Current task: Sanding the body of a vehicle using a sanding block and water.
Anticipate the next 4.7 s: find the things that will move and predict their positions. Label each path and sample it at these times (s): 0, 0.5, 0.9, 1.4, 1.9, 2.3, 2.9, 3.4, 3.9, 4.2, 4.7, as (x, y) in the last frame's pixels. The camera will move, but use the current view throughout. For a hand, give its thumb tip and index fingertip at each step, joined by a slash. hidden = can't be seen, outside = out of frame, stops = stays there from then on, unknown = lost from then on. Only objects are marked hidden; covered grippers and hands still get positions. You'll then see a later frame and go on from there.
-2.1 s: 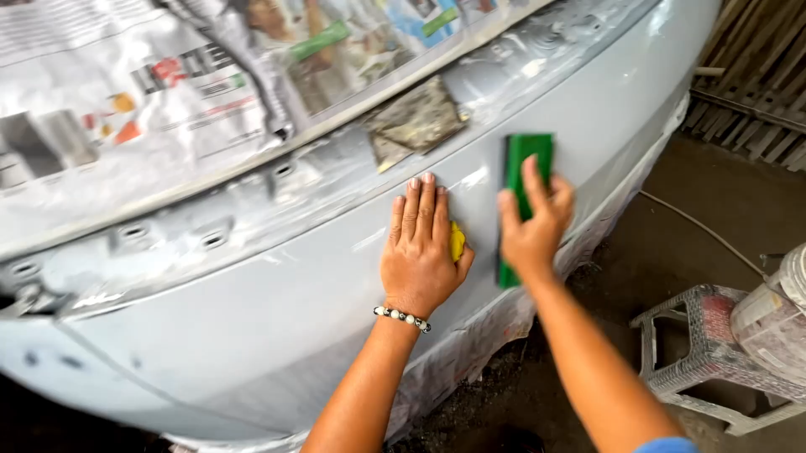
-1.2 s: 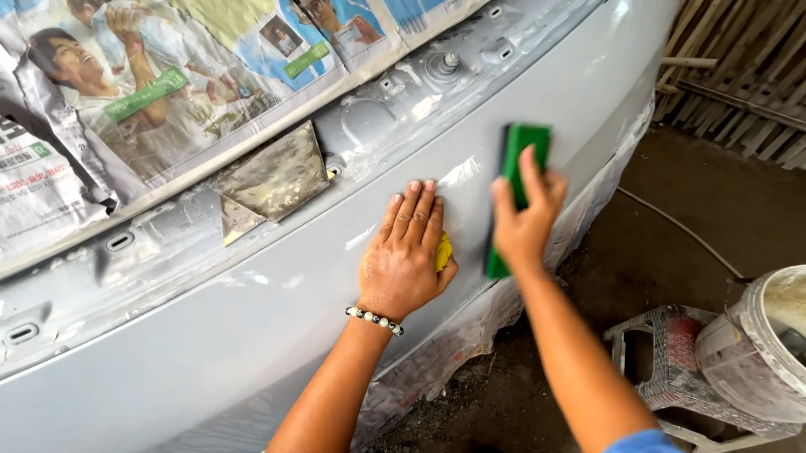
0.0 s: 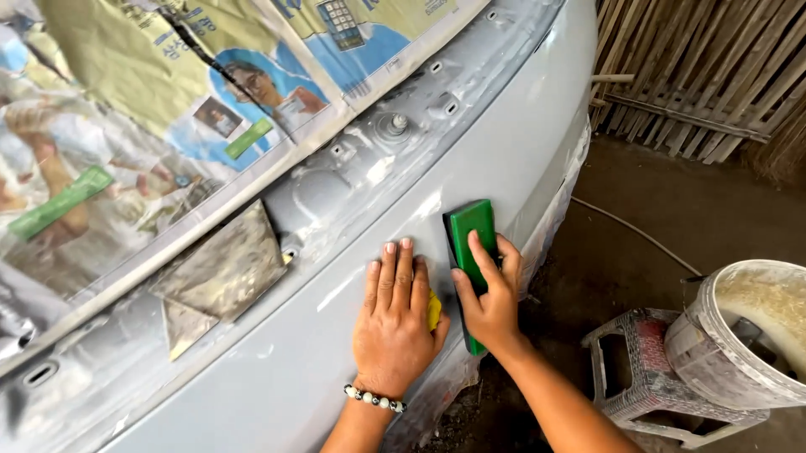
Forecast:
green sanding block: (476, 273) (512, 224) (511, 210) (523, 190) (548, 142) (538, 136) (565, 91) (551, 41) (552, 22) (558, 22) outside
yellow sponge cloth: (432, 310) (486, 251) (492, 238) (493, 210) (511, 209) (525, 197) (531, 191) (553, 178) (575, 115) (576, 119) (576, 87)
left hand: (441, 309)/(418, 257) (492, 253)/(474, 205) (497, 240)/(483, 193) (505, 213)/(508, 184) (513, 193)/(505, 177) (519, 183)/(515, 165) (526, 178)/(519, 157) (542, 163)/(530, 148) (563, 109)/(548, 91) (564, 112)/(549, 98) (564, 83)/(545, 61)
right hand: (467, 262)/(487, 224) (495, 220)/(512, 185) (496, 205)/(509, 168) (507, 189)/(524, 156) (535, 134)/(552, 104) (524, 149)/(536, 115) (552, 77)/(565, 52) (532, 49)/(538, 7) (540, 46)/(540, 7) (541, 38)/(543, 4) (540, 15)/outside

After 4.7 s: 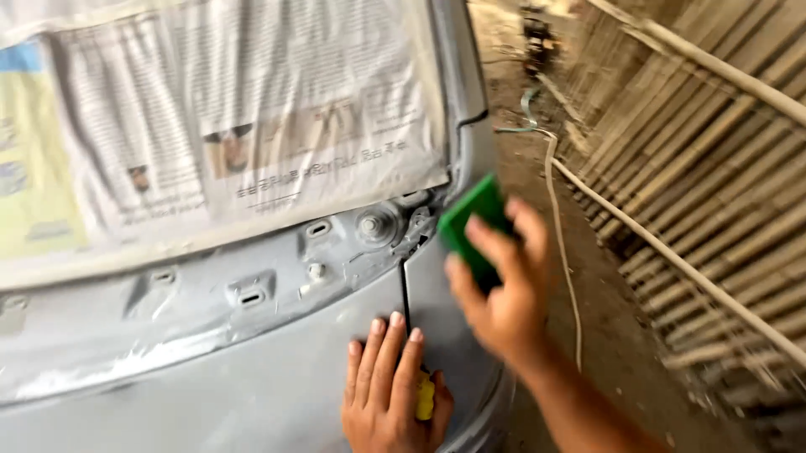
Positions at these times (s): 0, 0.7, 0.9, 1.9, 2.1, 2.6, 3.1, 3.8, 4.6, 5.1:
green sanding block: (487, 252) (515, 181) (513, 242) (507, 215) (515, 261) outside outside outside outside outside
yellow sponge cloth: (424, 398) (469, 338) (480, 343) (482, 340) (492, 360) outside outside outside outside outside
left hand: (432, 373)/(412, 331) (467, 315)/(453, 280) (478, 320)/(461, 287) (483, 315)/(468, 297) (493, 342)/(484, 320) outside outside outside outside outside
right hand: (450, 271)/(471, 232) (479, 178)/(497, 144) (483, 242)/(502, 203) (485, 179)/(499, 155) (486, 242)/(510, 212) outside outside outside outside outside

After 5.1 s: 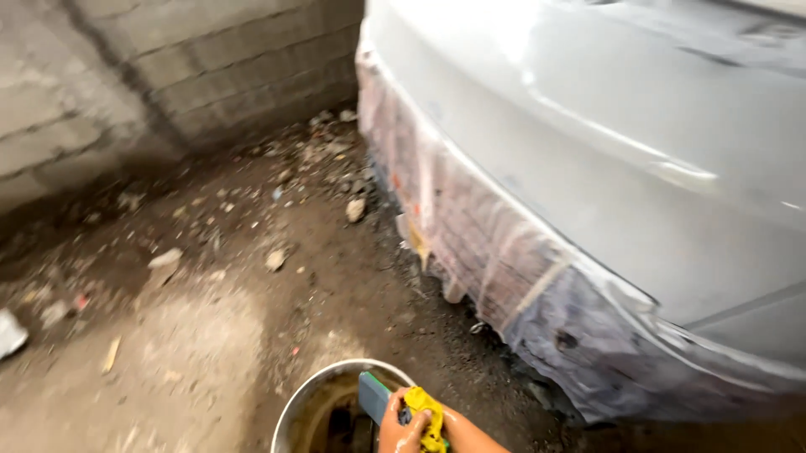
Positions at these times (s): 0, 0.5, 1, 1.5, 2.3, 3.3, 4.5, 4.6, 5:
green sanding block: (382, 405) (615, 414) outside (797, 309) outside outside outside outside outside
yellow sponge cloth: (426, 416) (648, 424) outside outside outside outside outside outside outside
left hand: (425, 413)/(417, 393) (656, 401)/(657, 394) outside outside outside outside outside outside outside
right hand: (437, 416)/(419, 402) outside outside outside outside outside outside outside outside

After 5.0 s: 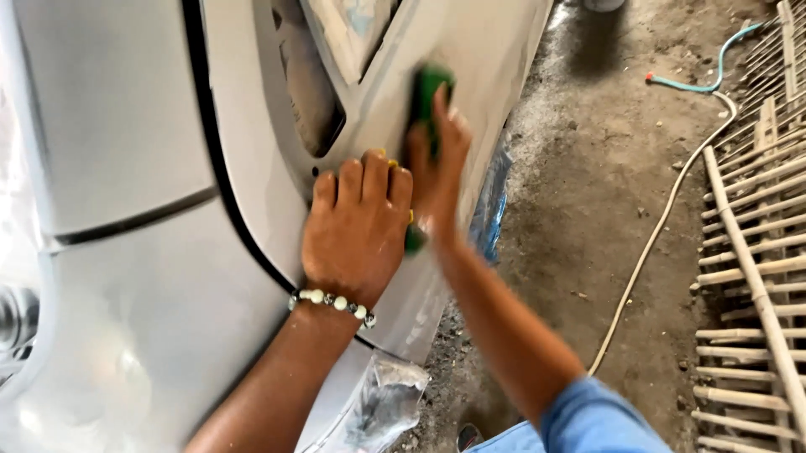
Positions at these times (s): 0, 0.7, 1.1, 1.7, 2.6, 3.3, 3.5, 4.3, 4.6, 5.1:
green sanding block: (426, 154) (482, 113) (471, 186) (462, 181) (479, 47) (500, 65) (501, 98) (513, 136) (516, 119) (469, 204)
yellow sponge cloth: (403, 191) (440, 143) (447, 131) (477, 146) (450, 92) (498, 51) (510, 43) (520, 98) (512, 119) (484, 169)
left hand: (402, 205)/(394, 173) (438, 160)/(434, 123) (452, 149)/(442, 112) (469, 136)/(459, 104) (455, 110)/(445, 75) (497, 60)/(497, 33) (508, 52)/(508, 23) (516, 100)/(510, 79) (508, 118)/(501, 102) (482, 175)/(473, 163)
right hand: (413, 148)/(436, 110) (475, 94)/(496, 71) (475, 161)/(487, 151) (460, 171)/(474, 146) (462, 37)/(485, 1) (484, 64)/(510, 26) (489, 75)/(518, 36) (502, 113)/(520, 95) (518, 98)/(525, 88) (457, 193)/(478, 179)

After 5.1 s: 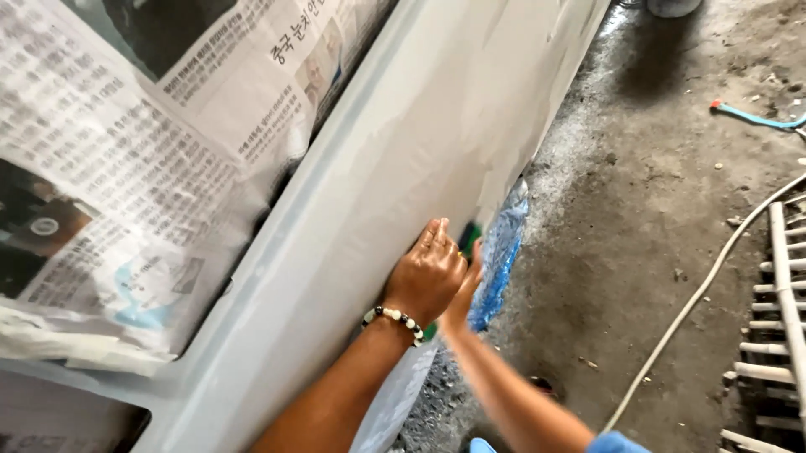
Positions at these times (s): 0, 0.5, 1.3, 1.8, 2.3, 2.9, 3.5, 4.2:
green sanding block: (456, 271) (428, 251) (401, 187) (433, 244) (333, 215) (243, 348) (290, 325) (480, 107)
yellow sponge cloth: (460, 254) (419, 206) (365, 196) (454, 81) (252, 342) outside (204, 452) (444, 112)
left hand: (454, 263)/(448, 245) (425, 239)/(417, 207) (366, 190)/(358, 182) (444, 71)/(442, 48) (266, 342)/(259, 331) outside (221, 426)/(210, 420) (442, 124)/(437, 85)
right hand: (443, 257)/(470, 243) (435, 232)/(444, 204) (385, 191)/(401, 144) (418, 228)/(444, 190) (320, 229)/(296, 173) (236, 345)/(209, 293) (269, 358)/(242, 322) (465, 92)/(494, 30)

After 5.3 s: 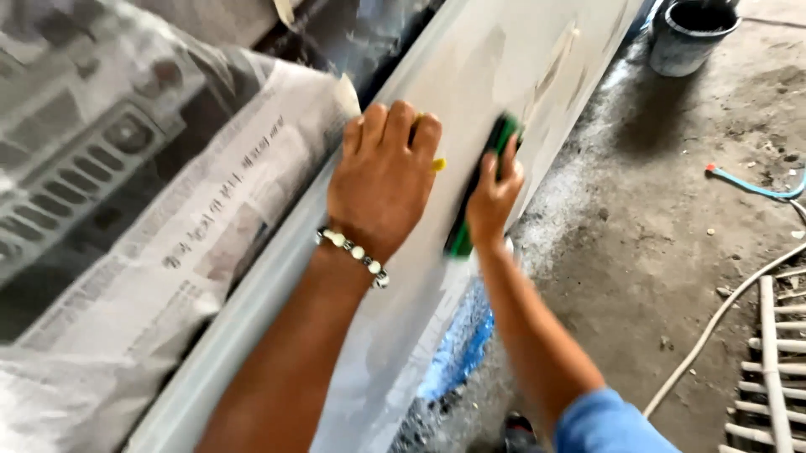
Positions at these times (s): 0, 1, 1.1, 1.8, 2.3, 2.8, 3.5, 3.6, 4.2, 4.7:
green sanding block: (484, 186) (469, 144) (494, 97) (434, 156) (482, 83) (476, 101) (451, 275) (437, 286) (469, 265) (418, 267)
yellow sponge cloth: (432, 148) (430, 132) (425, 124) (412, 141) (420, 132) (431, 131) (456, 192) (464, 204) (454, 182) (446, 163)
left hand: (430, 159)/(425, 124) (427, 133)/(423, 99) (419, 119)/(416, 90) (408, 110)/(398, 60) (420, 125)/(410, 80) (430, 130)/(419, 90) (451, 181)/(452, 153) (455, 196)/(455, 174) (462, 249)/(468, 225) (432, 163)/(429, 135)
right hand: (482, 162)/(508, 139) (460, 126)/(493, 88) (488, 72)/(519, 41) (434, 122)/(455, 72) (456, 72)/(473, 21) (468, 78)/(500, 36) (463, 242)/(483, 228) (448, 257)/(472, 239) (473, 232)/(494, 223) (413, 241)/(438, 207)

